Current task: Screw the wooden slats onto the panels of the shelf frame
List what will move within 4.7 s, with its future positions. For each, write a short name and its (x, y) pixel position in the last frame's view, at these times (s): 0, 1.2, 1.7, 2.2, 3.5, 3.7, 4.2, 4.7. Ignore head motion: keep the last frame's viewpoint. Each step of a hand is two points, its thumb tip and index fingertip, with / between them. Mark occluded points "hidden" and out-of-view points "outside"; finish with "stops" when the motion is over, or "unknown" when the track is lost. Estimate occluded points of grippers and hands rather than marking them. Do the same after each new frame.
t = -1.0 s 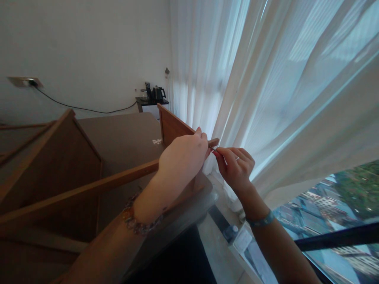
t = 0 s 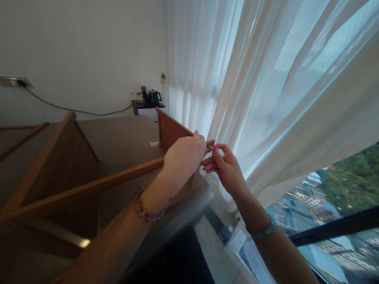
right hand: (213, 146)/(211, 149) (215, 163)/(210, 154) (213, 154)/(210, 153) (214, 144)/(220, 140) (209, 164)/(205, 160) (216, 166)/(205, 162) (209, 164)/(200, 161) (218, 136)/(217, 136)

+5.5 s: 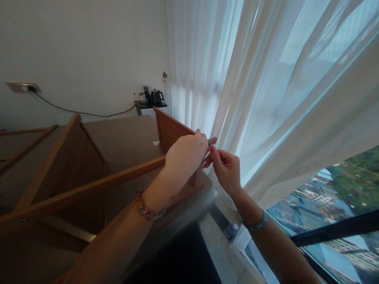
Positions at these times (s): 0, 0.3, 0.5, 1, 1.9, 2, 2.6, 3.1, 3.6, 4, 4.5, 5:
small metal Allen key: (208, 153) (208, 154) (211, 151) (209, 151) (216, 135) (218, 134) (218, 142) (211, 149) (212, 154) (209, 153) (210, 151) (217, 136)
right hand: (211, 149)/(205, 163) (211, 147)/(205, 163) (208, 151)/(212, 154) (210, 157)/(213, 156) (215, 144)/(208, 138) (216, 141)/(214, 127) (213, 144)/(218, 138) (215, 140)/(213, 173) (218, 148)/(214, 150) (213, 155)/(212, 152) (213, 156)/(209, 156) (214, 143)/(214, 148)

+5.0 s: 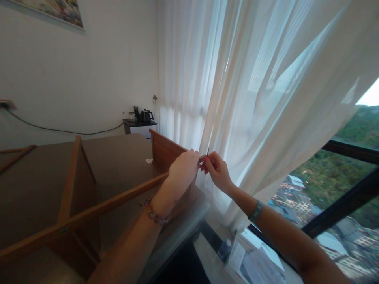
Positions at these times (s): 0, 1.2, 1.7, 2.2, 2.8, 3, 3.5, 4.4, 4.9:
small metal Allen key: (207, 154) (201, 165) (204, 168) (203, 166) (203, 165) (209, 155) (205, 163) (202, 164) (205, 167)
right hand: (205, 159)/(205, 163) (205, 159)/(201, 176) (211, 163)/(204, 173) (204, 169)/(206, 166) (204, 166)/(204, 166) (204, 160)/(205, 167) (204, 161)/(213, 157) (203, 159)/(203, 179) (207, 171)/(205, 166)

